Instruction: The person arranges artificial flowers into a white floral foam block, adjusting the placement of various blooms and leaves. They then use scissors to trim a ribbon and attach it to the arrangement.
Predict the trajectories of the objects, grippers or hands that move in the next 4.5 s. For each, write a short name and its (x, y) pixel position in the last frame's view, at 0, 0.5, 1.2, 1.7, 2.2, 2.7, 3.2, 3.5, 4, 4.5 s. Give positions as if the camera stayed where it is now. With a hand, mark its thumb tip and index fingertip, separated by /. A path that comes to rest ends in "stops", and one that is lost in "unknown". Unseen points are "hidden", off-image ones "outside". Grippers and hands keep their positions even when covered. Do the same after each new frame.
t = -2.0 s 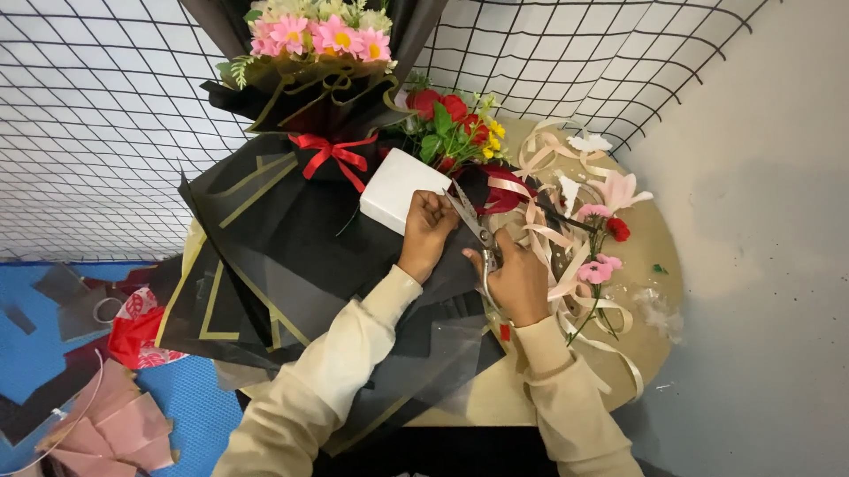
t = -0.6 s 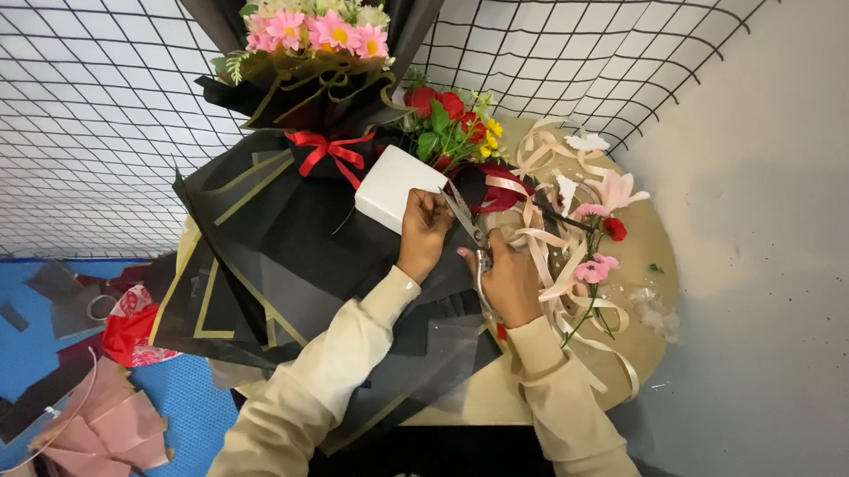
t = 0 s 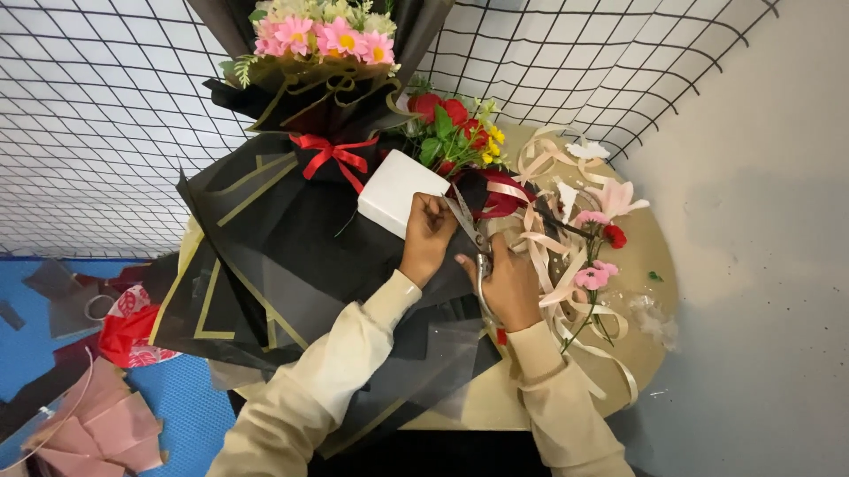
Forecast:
metal scissors: (478, 241) (486, 241) (578, 246) (587, 236) (599, 232) (588, 228) (515, 231) (502, 226) (506, 231) (524, 221)
small white foam scrap: (588, 150) (588, 150) (588, 150) (594, 158) (582, 201) (614, 162) (492, 231) (466, 234) (464, 246) (458, 233)
round clear plastic container: hidden hidden hidden hidden (564, 208) (571, 203) (483, 257) (467, 258) (466, 265) (463, 258)
left hand: (450, 215)/(434, 212) (474, 231)/(459, 223) (554, 198)/(561, 186) (549, 173)/(568, 168) (546, 207)/(563, 200) (552, 202)/(565, 169) (476, 258)/(473, 223) (467, 258)/(469, 223) (464, 246)/(469, 236) (461, 242)/(462, 224)
right hand: (460, 256)/(489, 251) (473, 252)/(494, 251) (555, 232)/(567, 231) (568, 224)/(576, 232) (581, 224)/(589, 231) (573, 219)/(580, 222) (501, 250)/(520, 231) (485, 241)/(502, 233) (486, 242)/(510, 232) (525, 252)/(549, 228)

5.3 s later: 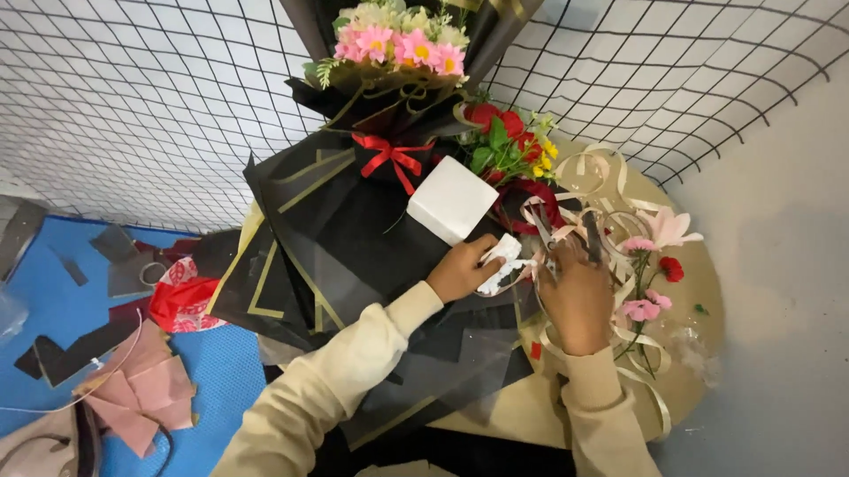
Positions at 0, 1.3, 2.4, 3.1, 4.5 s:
metal scissors: (548, 246) (544, 225) stops
right hand: (543, 272)/(551, 264) (514, 255)/(522, 248) (510, 258)/(521, 246) (512, 253)/(529, 239) (513, 258)/(513, 249)

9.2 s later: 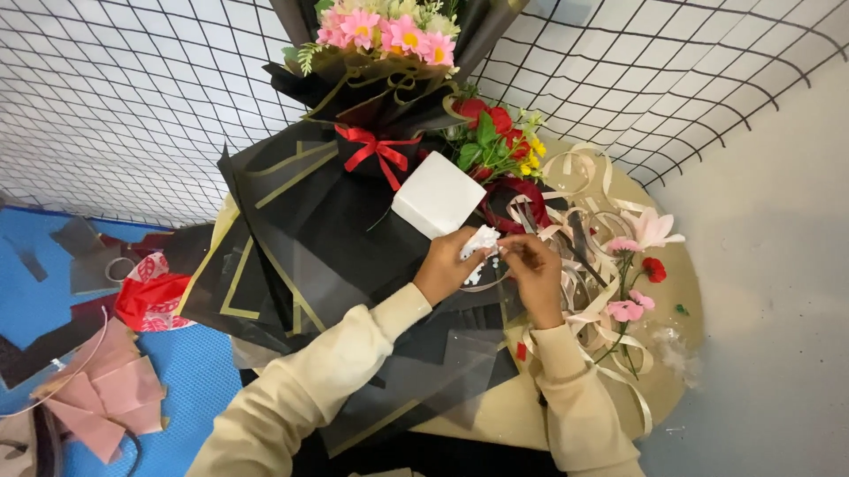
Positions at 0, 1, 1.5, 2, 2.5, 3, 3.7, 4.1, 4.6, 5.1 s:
left hand: (487, 249)/(486, 239) (486, 250)/(488, 245) (489, 249)/(490, 244) (490, 252)/(490, 244) (489, 255)/(489, 248) (488, 254)/(486, 249) (487, 254)/(488, 248) (471, 247)/(470, 231) (477, 250)/(477, 227) (494, 253)/(492, 236)
right hand: (499, 250)/(499, 243) (496, 247)/(504, 241) (506, 246)/(511, 239) (496, 248)/(503, 241) (496, 246)/(499, 243) (504, 248)/(501, 242) (505, 252)/(504, 240) (496, 259)/(489, 236) (517, 250)/(502, 241) (515, 250)/(507, 238)

